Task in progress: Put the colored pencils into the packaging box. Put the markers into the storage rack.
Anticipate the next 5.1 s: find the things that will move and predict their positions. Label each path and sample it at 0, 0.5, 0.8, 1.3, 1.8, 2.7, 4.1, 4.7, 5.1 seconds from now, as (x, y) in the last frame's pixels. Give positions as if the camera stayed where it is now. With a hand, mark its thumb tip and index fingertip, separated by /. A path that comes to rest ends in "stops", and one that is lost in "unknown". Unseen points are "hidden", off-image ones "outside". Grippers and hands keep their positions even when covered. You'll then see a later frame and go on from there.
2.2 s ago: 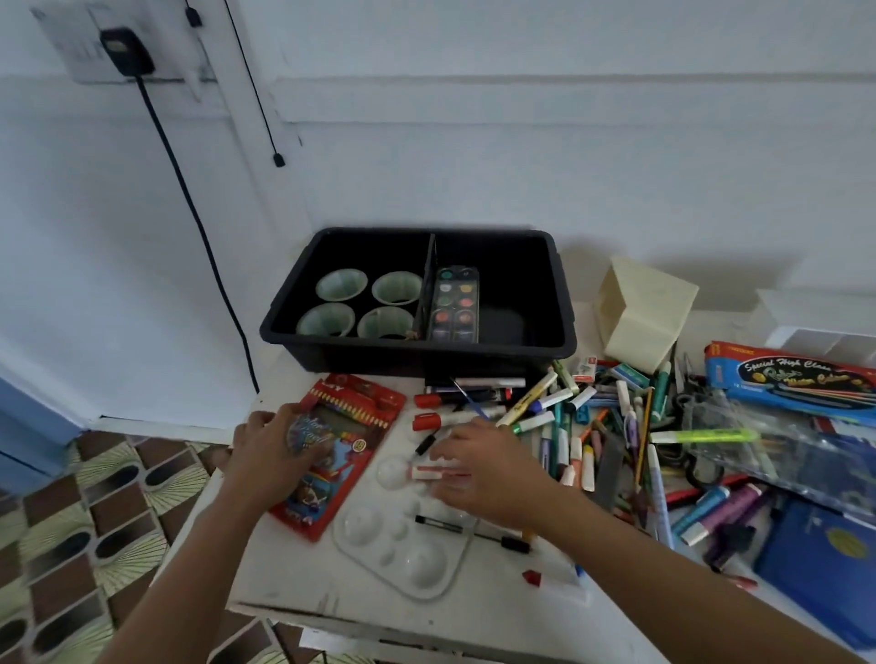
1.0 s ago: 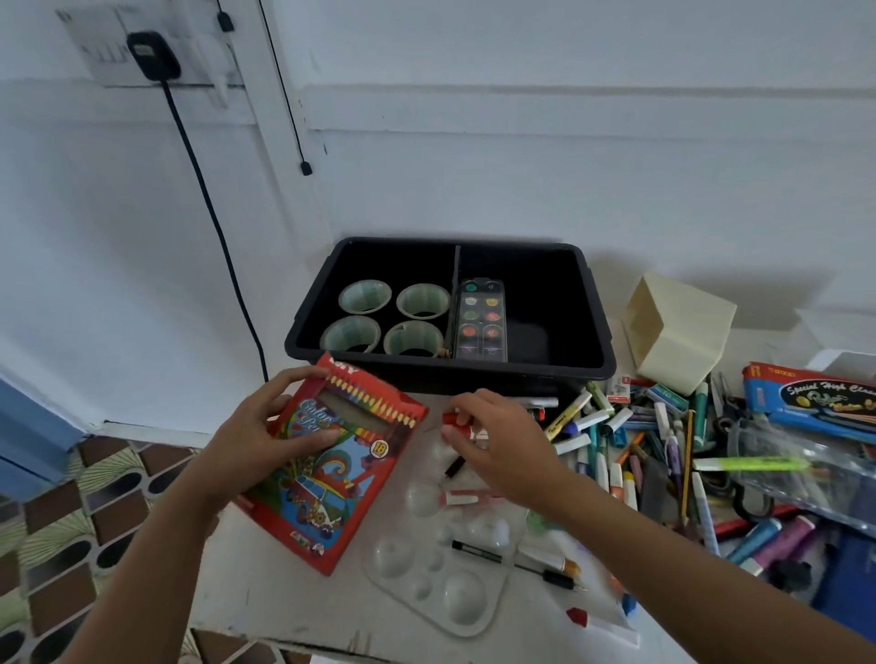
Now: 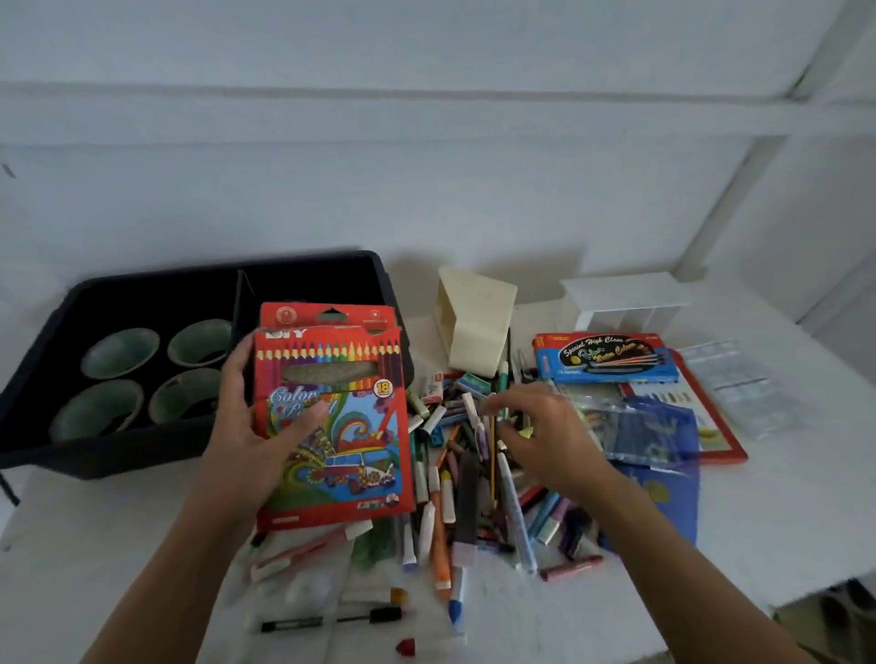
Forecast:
red colored pencil box: (333, 418) (301, 422) (280, 439) (166, 554) (164, 582) (167, 527) stops
yellow and black striped pencil: (493, 452) (484, 451) (480, 399) (390, 464) (364, 480) (414, 455) stops
cream three-compartment organizer: (475, 319) (475, 319) (475, 319) (475, 319) (475, 319) (474, 318) (450, 309) stops
left hand: (324, 407)/(267, 336) (303, 410)/(230, 348) (275, 420)/(204, 371) (141, 531)/(70, 509) (140, 570)/(122, 545) (472, 315)/(457, 301) (467, 346)/(475, 344) (573, 307)/(563, 300) (603, 302)/(564, 300)
right hand: (501, 419)/(481, 406) (493, 439)/(474, 433) (487, 404)/(476, 392) (411, 460)/(394, 451) (395, 472)/(374, 466) (494, 304)/(502, 288) (478, 305)/(470, 310) (657, 312)/(663, 293) (662, 316)/(690, 298)

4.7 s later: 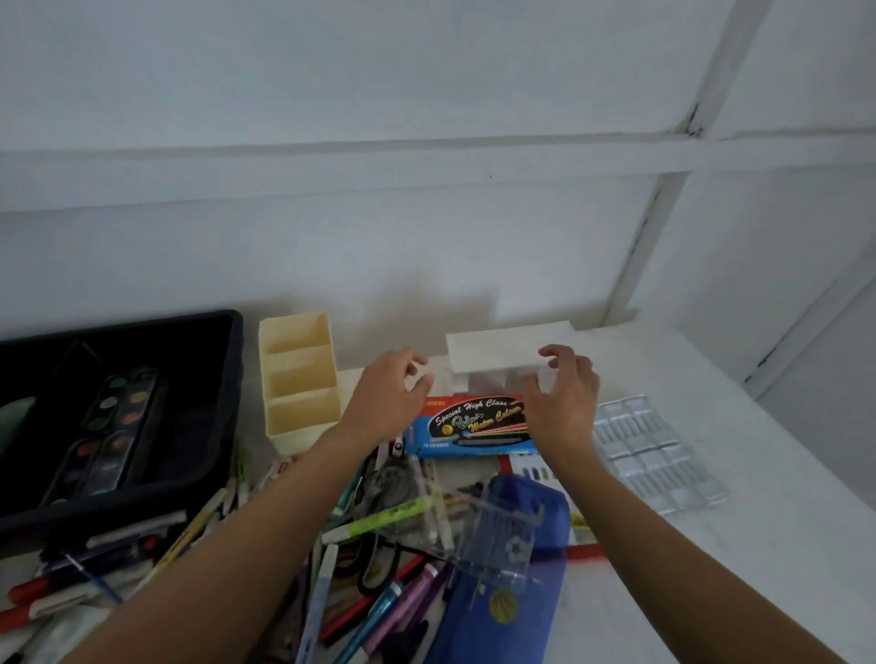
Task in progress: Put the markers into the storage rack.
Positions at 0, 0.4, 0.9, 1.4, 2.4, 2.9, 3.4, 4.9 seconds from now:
white four-tier storage rack: (509, 356) (517, 358) (497, 338) (451, 310) (419, 332) stops
clear plastic sleeve: (472, 534) (472, 534) (472, 534) (472, 534) (472, 534) (451, 534) (517, 459) (550, 427)
neon yellow highlighter: (378, 519) (378, 519) (378, 519) (378, 519) (378, 519) (378, 519) (399, 522) (402, 495)
left hand: (433, 372)/(428, 363) (475, 363)/(454, 356) (453, 366)/(436, 401) (427, 412)/(418, 427) (387, 439)/(395, 429) (382, 497)/(394, 480) (410, 521)/(419, 520) (421, 542)/(424, 523)
right hand: (533, 374)/(540, 352) (556, 373)/(590, 351) (545, 319)/(561, 298) (454, 294)/(450, 266) (437, 356)/(436, 313) (418, 525)/(420, 463) (515, 456)/(510, 421) (493, 542)/(478, 524)

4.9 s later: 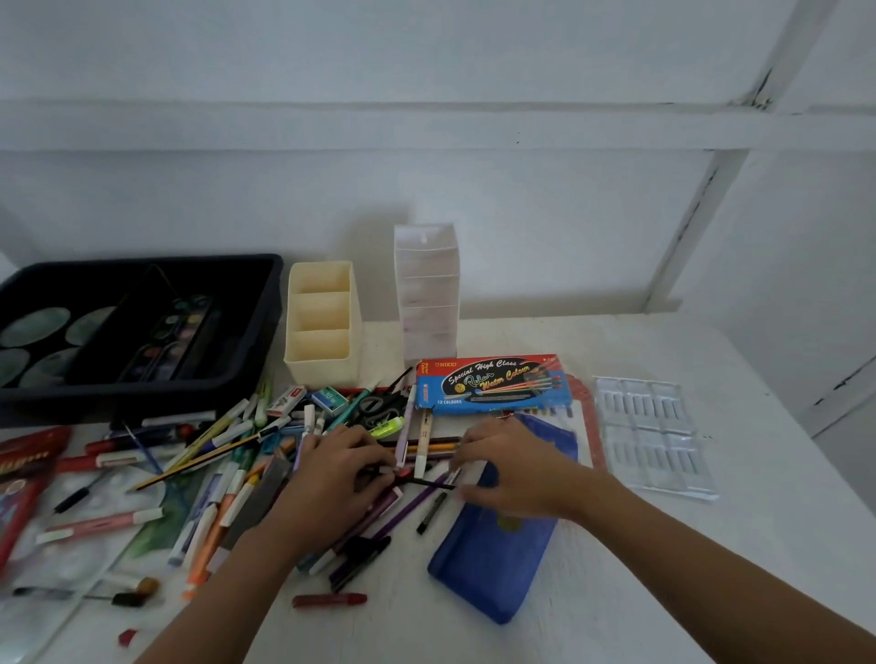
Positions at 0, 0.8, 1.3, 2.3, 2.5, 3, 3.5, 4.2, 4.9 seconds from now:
pale peach highlighter: (423, 444) (424, 449) (425, 385) (422, 298) (414, 304) (410, 305) stops
neon yellow highlighter: (385, 429) (384, 418) (368, 378) (411, 398) (411, 398) (411, 398) (411, 398) (399, 418) (418, 311)
left hand: (393, 471)/(400, 457) (382, 440)/(393, 412) (358, 387)/(367, 359) (382, 322)/(383, 309) (383, 264)/(389, 240) (396, 253)/(412, 244) stops
right hand: (457, 483)/(449, 467) (438, 448)/(410, 430) (421, 378)/(414, 372) (419, 307)/(423, 293) (407, 309)/(411, 296) (403, 310)/(404, 301) (403, 318)/(405, 295) (419, 412)/(397, 402) (427, 316)/(415, 297)

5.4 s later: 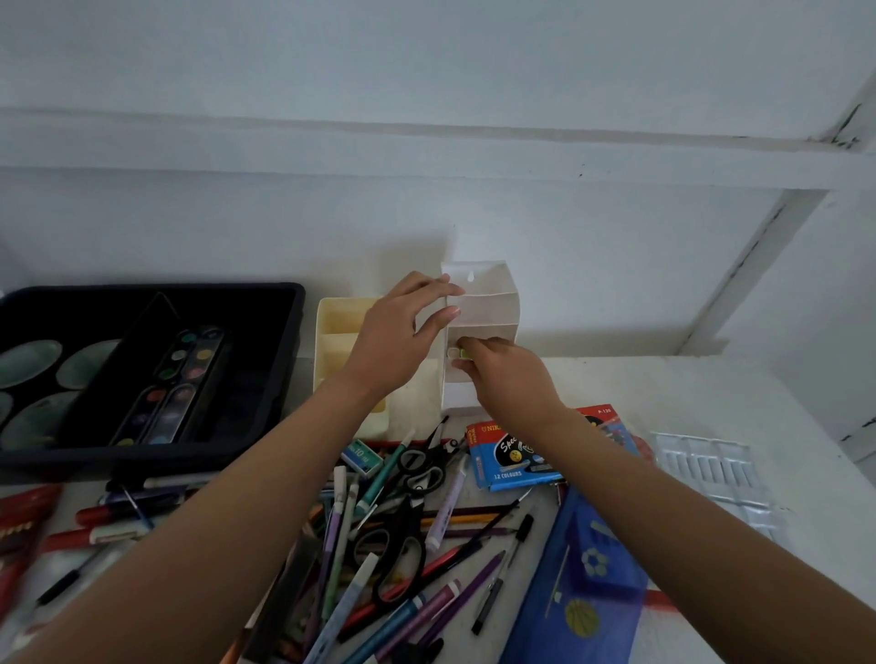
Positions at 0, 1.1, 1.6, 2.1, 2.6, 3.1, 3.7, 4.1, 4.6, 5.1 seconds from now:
pale lilac highlighter: (448, 507) (434, 532) (476, 449) (540, 347) (505, 359) (504, 366) (502, 355) (505, 355) (502, 357) (497, 356)
pale blue highlighter: (342, 606) (350, 593) (372, 470) (443, 388) (442, 404) (456, 373) (468, 363) (466, 356) (481, 357) (478, 355)
left hand: (451, 307)/(458, 291) (370, 630)/(326, 626) (376, 509)/(364, 509) (456, 378)/(456, 382) (451, 393)/(457, 386) (483, 380)/(469, 366) (492, 365)/(489, 349) (474, 360)/(481, 322) (494, 364)/(490, 320) (488, 356)/(450, 277)
right hand: (462, 367)/(467, 353) (463, 534)/(425, 524) (478, 428)/(465, 402) (564, 349)/(558, 331) (508, 367)/(501, 346) (502, 376)/(496, 353) (508, 362)/(501, 349) (508, 360)/(501, 351) (507, 364)/(499, 350) (505, 359)/(494, 347)

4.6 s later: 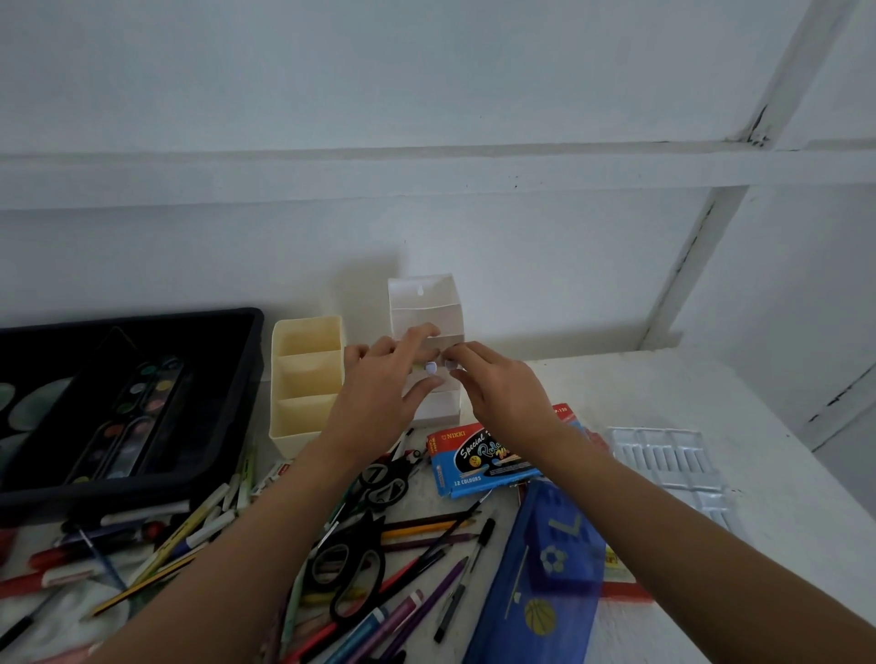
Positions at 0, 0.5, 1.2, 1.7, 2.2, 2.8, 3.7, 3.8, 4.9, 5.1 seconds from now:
pale yellow highlighter: (178, 534) (178, 534) (178, 534) (178, 534) (178, 534) (178, 534) (178, 534) (173, 561) (159, 535) (174, 527)
purple marker with white cap: (144, 513) (144, 513) (144, 513) (144, 513) (144, 513) (144, 513) (147, 515) (146, 514) (119, 534) (116, 534)
left hand: (442, 372)/(434, 330) (434, 365)/(393, 292) (435, 363)/(394, 297) (329, 433)/(324, 435) (207, 596)/(205, 554) (152, 577)/(164, 539) (79, 558)/(101, 523) (76, 547)/(102, 525) (88, 558)/(82, 545) (82, 556)/(89, 536)
right hand: (456, 372)/(448, 359) (454, 367)/(443, 357) (444, 369)/(437, 359) (389, 440)/(385, 433) (274, 559)/(275, 536) (209, 559)/(203, 537) (196, 550)/(186, 536) (208, 545)/(195, 534) (187, 537)/(180, 520) (185, 531)/(180, 516)

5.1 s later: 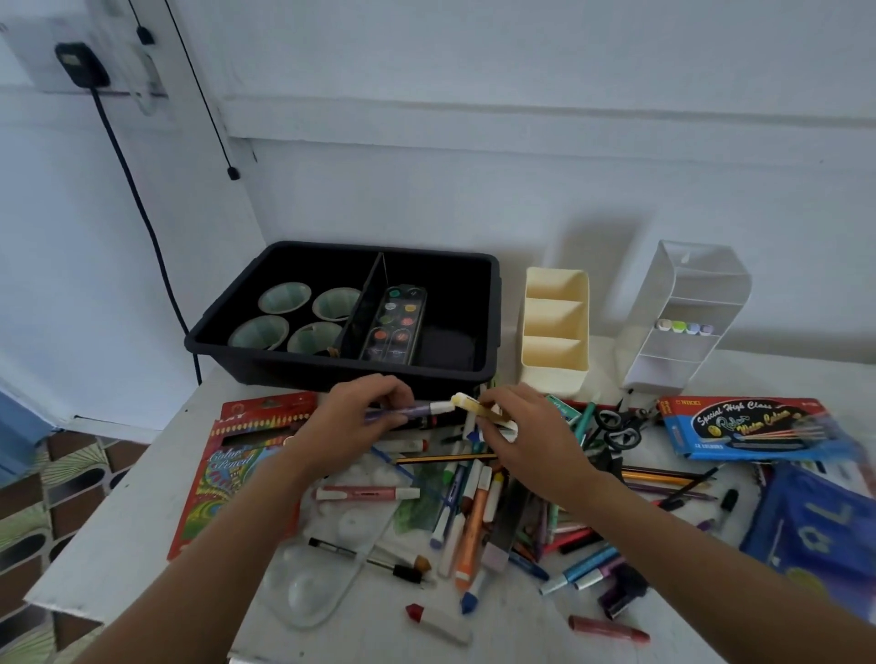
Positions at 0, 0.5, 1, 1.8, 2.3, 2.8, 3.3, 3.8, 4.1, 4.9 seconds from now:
white four-tier storage rack: (684, 316) (684, 316) (684, 316) (684, 316) (684, 313) (693, 314) (711, 311) (704, 310) (694, 309) (689, 309)
pale yellow highlighter: (483, 412) (693, 370) (846, 355) (740, 330) (722, 332) hidden hidden hidden hidden hidden
purple marker with white cap: (411, 411) (581, 365) (665, 360) (673, 330) (665, 328) (655, 320) (671, 308) (664, 306) (653, 301) (656, 301)
left hand: (402, 418)/(411, 404) (603, 369)/(594, 359) (690, 366)/(693, 353) (703, 328)/(695, 321) (691, 320)/(685, 313) (675, 317)/(676, 307) (702, 313)/(689, 304) (699, 308)/(686, 300) (683, 304)/(672, 294) (681, 296)/(677, 292)
right hand: (481, 419)/(476, 406) (667, 364)/(699, 329) (830, 355)/(857, 364) (714, 333)/(730, 328) (699, 343)/(706, 316) (713, 339)/(716, 321) (736, 331)/(735, 314) (725, 317)/(722, 297) (722, 315)/(710, 302) (724, 321)/(709, 301)

